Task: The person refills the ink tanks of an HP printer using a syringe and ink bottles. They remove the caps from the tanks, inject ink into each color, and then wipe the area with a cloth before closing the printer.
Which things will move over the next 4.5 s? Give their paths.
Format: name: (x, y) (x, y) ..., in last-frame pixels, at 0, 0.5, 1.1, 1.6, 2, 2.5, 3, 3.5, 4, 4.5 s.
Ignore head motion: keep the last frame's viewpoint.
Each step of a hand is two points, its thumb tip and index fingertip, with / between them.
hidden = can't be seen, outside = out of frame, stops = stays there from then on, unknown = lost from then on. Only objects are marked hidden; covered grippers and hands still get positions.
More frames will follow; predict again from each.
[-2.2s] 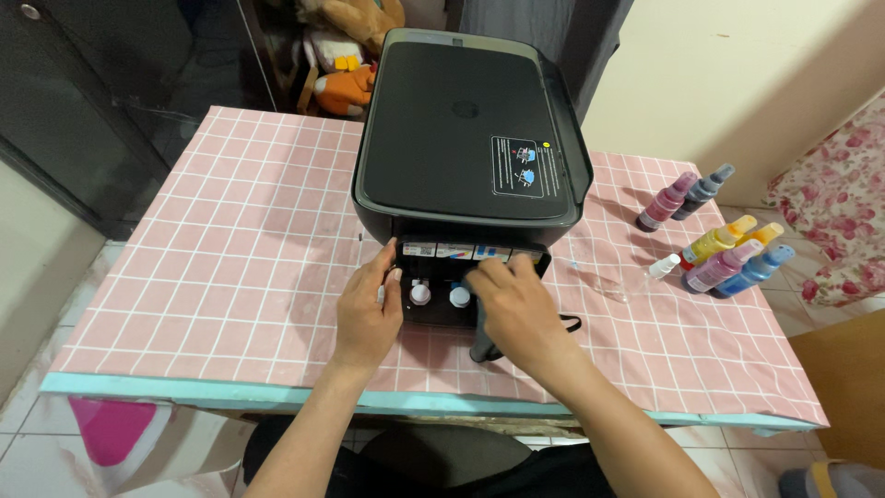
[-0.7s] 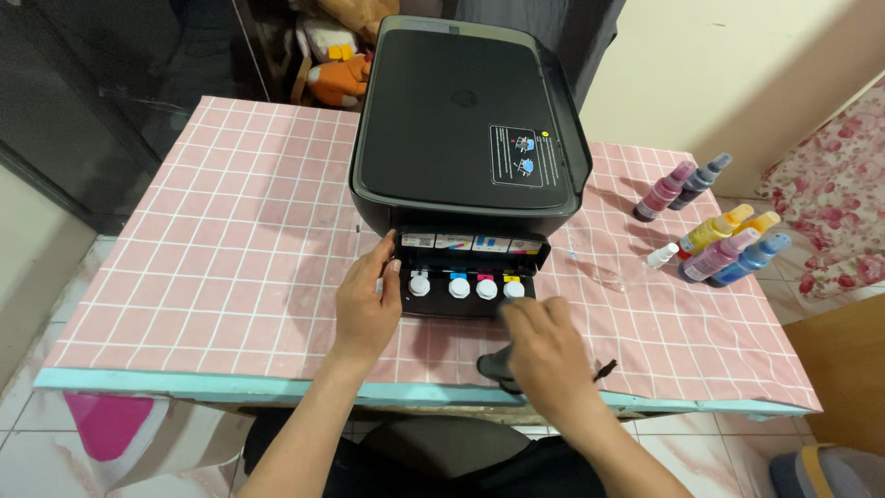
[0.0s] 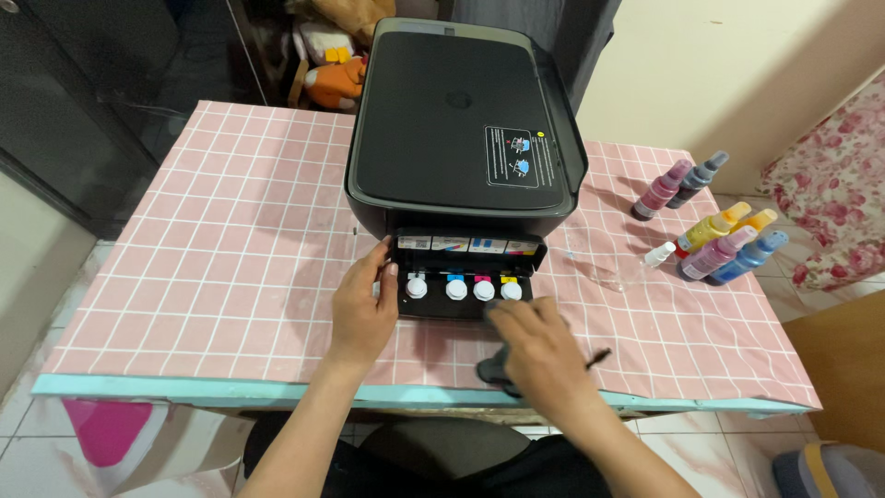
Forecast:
dark gray cloth: (498, 364) (528, 344) (509, 346) (520, 294) (513, 294) (513, 309) (504, 322) (466, 326) (435, 352) (531, 335)
left hand: (393, 265)/(388, 238) (407, 277)/(382, 240) (439, 304)/(385, 239) (440, 313)/(384, 238) (438, 314)/(384, 239) (397, 307)/(384, 243) (376, 263)/(387, 239) (364, 255)/(377, 240) (385, 270)/(385, 250) (390, 278)/(385, 248)
right hand: (519, 342)/(492, 312) (544, 301)/(522, 281) (504, 288)/(483, 271) (438, 293)/(428, 278) (429, 291)/(414, 273) (467, 341)/(437, 316) (444, 329)/(424, 314) (391, 303)/(388, 285) (462, 338)/(440, 315) (477, 332)/(455, 313)

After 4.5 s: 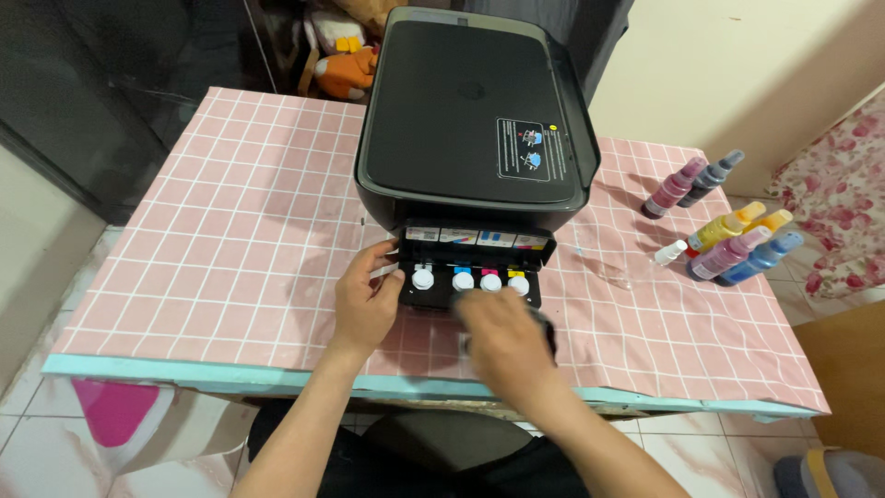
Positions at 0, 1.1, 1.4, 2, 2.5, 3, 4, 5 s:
dark gray cloth: (539, 332) (531, 331) (530, 333) (535, 327) (432, 338) (444, 361) (479, 350) (411, 308)
left hand: (399, 271)/(394, 241) (427, 288)/(419, 271) (426, 286)/(418, 271) (417, 280)/(419, 264) (397, 279)/(409, 263) (384, 272)/(387, 252) (410, 272)/(399, 244) (396, 266)/(398, 238)
right hand: (485, 327)/(464, 307) (553, 295)/(534, 277) (554, 312)/(535, 292) (475, 324)/(456, 301) (437, 292)/(429, 276) (452, 316)/(431, 295) (506, 338)/(485, 315) (410, 257)/(394, 241)

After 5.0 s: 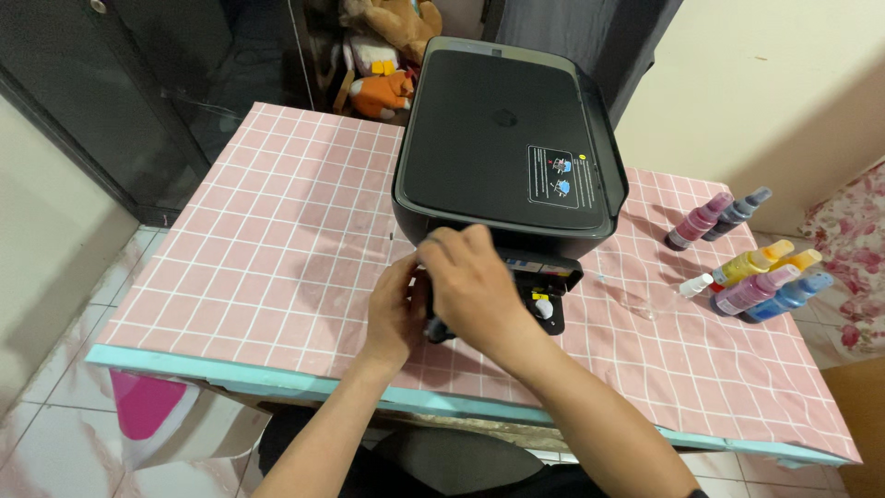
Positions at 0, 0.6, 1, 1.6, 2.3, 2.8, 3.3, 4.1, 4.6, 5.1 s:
dark gray cloth: (437, 321) (532, 315) (552, 333) (535, 325) (473, 273) (492, 274) (499, 277) (472, 312) (526, 286) (508, 330)
left hand: (421, 280)/(425, 253) (427, 271)/(423, 250) (428, 272)/(424, 251) (427, 273)/(425, 252) (360, 255)/(399, 245) (420, 272)/(424, 253) (418, 274)/(424, 255) (424, 275)/(424, 252) stops
right hand: (438, 272)/(425, 256) (565, 282)/(555, 254) (582, 294)/(589, 280) (562, 288)/(556, 263) (421, 304)/(416, 291) (452, 303)/(438, 274) (448, 305)/(436, 280) (480, 279)/(472, 250) (469, 292)/(451, 265) (525, 304)/(514, 284)

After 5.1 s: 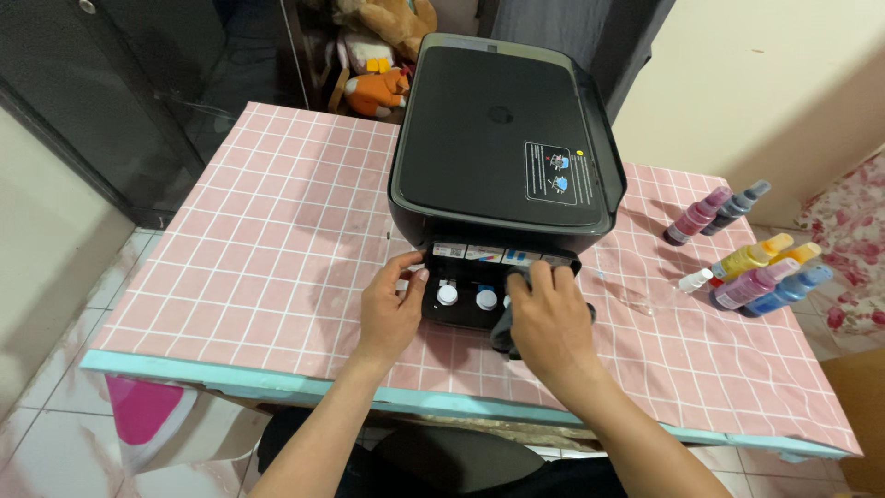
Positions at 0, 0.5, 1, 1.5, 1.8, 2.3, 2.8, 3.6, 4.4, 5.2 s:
dark gray cloth: (507, 328) (492, 325) (533, 336) (528, 343) (521, 343) (531, 299) (538, 348) (554, 352) (566, 364) (562, 368)
right hand: (525, 302)/(513, 282) (497, 288)/(493, 255) (561, 304)/(557, 278) (545, 301)/(539, 275) (534, 304)/(531, 282) (469, 297)/(460, 280) (560, 307)/(547, 285) (575, 314)/(563, 288) (583, 336)/(557, 313) (573, 319)/(557, 296)

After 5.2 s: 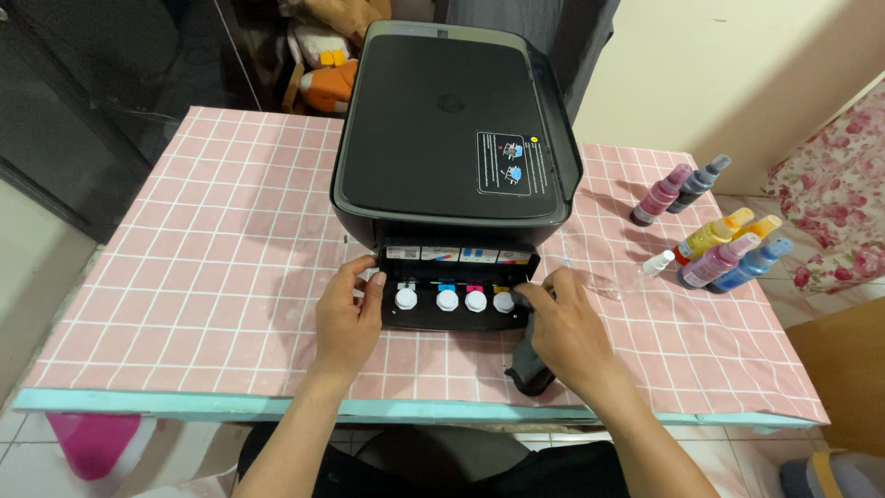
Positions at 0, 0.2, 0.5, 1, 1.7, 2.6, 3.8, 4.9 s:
dark gray cloth: (530, 360) (537, 354) (492, 352) (504, 310) (498, 341) (525, 347) (513, 365) (468, 358)
right hand: (538, 309)/(521, 286) (552, 311)/(535, 286) (497, 304)/(480, 280) (436, 323)/(421, 301) (443, 356)/(417, 319) (539, 294)/(536, 279) (535, 334)/(533, 310) (421, 379)/(419, 361)

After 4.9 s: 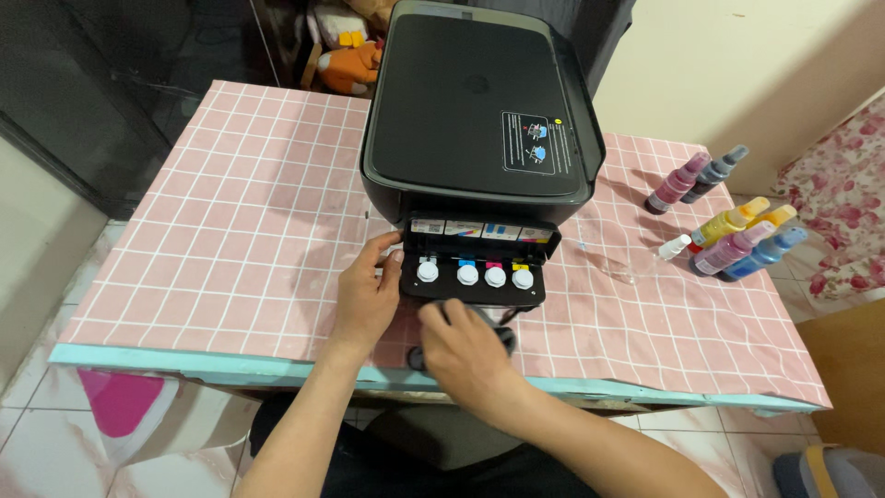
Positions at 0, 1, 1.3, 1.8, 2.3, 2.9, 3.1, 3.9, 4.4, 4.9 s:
dark gray cloth: (484, 332) (530, 335) (473, 332) (384, 301) (369, 271) (361, 263) (364, 267) (364, 262) (363, 266) (366, 277)
left hand: (400, 253)/(399, 233) (413, 253)/(410, 236) (469, 309)/(473, 272) (370, 272)/(354, 265) (398, 289)/(409, 257) (394, 280)/(412, 254) (399, 286)/(410, 262) (395, 286)/(412, 254) (397, 281)/(410, 251) (391, 301)/(398, 274)
right hand: (438, 351)/(436, 334) (557, 301)/(545, 288) (493, 288)/(480, 278) (502, 269)/(499, 252) (524, 266)/(524, 258) (506, 282)/(504, 271) stops

